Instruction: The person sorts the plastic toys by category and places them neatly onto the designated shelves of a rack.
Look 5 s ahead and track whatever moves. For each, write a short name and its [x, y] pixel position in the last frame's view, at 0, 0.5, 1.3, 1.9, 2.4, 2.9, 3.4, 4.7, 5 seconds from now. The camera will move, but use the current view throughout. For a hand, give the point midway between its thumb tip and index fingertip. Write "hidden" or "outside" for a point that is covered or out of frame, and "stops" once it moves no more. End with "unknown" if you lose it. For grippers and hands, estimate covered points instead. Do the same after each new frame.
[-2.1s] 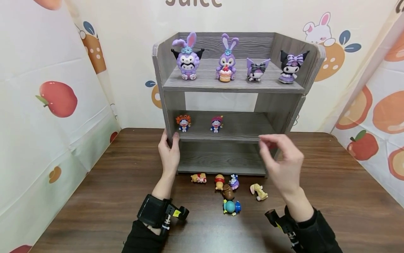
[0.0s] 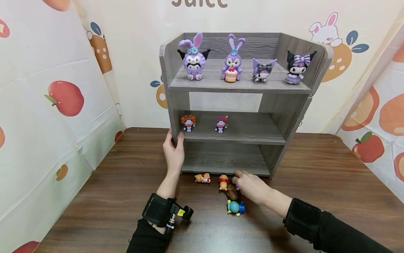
small purple-hatted Doraemon figurine: [237, 187] [241, 183] [242, 183] [243, 184] [243, 183] [243, 184] [243, 183] [251, 164] [252, 151]
right hand: [238, 188] [239, 185] [241, 181] [243, 184] [243, 186] [243, 187] [239, 185] [249, 166] [251, 152]

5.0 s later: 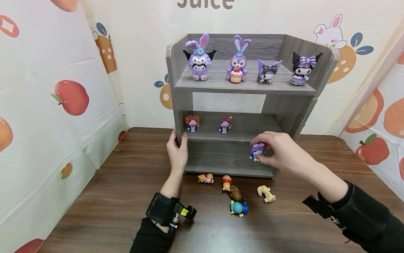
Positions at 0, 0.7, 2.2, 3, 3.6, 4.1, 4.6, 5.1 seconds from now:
small purple-hatted Doraemon figurine: [257, 151] [254, 130] [253, 126] stops
right hand: [255, 152] [252, 130] [253, 120] [247, 157] [236, 204] [237, 211] [238, 206] [238, 211]

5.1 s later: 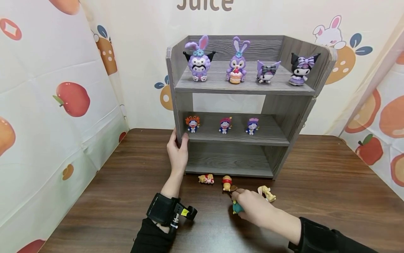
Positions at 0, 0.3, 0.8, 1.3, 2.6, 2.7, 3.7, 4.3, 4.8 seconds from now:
small teal-hatted Doraemon figurine: [237, 207] [241, 206] [250, 208] [249, 207] [251, 206] [251, 206] [265, 184] [280, 148] [279, 131]
right hand: [238, 211] [239, 208] [251, 210] [250, 208] [250, 211] [250, 211] [264, 186] [279, 150] [279, 130]

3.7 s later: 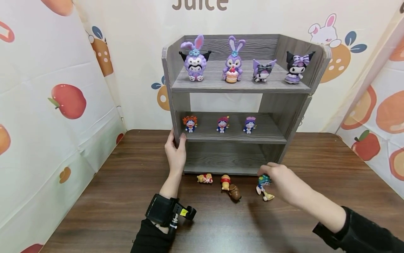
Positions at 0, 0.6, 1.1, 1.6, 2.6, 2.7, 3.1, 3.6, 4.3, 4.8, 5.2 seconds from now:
small teal-hatted Doraemon figurine: [263, 183] [277, 146] [276, 130] [273, 126] stops
right hand: [262, 184] [276, 148] [275, 128] [275, 124] [275, 125] [274, 124] [274, 130] [265, 164] [261, 184] [261, 189] [263, 190]

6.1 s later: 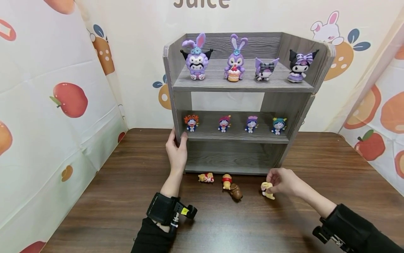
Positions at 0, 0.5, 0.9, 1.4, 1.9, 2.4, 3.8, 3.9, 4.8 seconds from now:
pale yellow rabbit figurine: [268, 190] [268, 193] [269, 192] [268, 192] [268, 190] [268, 191] [263, 163] stops
right hand: [269, 190] [270, 193] [269, 193] [268, 193] [267, 190] [267, 193] [265, 164] stops

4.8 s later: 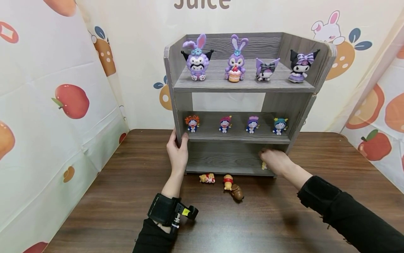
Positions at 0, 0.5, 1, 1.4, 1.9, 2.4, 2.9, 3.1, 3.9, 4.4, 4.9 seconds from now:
right hand: [267, 163] [267, 161] [258, 167] [243, 185] [234, 198] [236, 199] [236, 201] [237, 199] [240, 194] [239, 198] [241, 192]

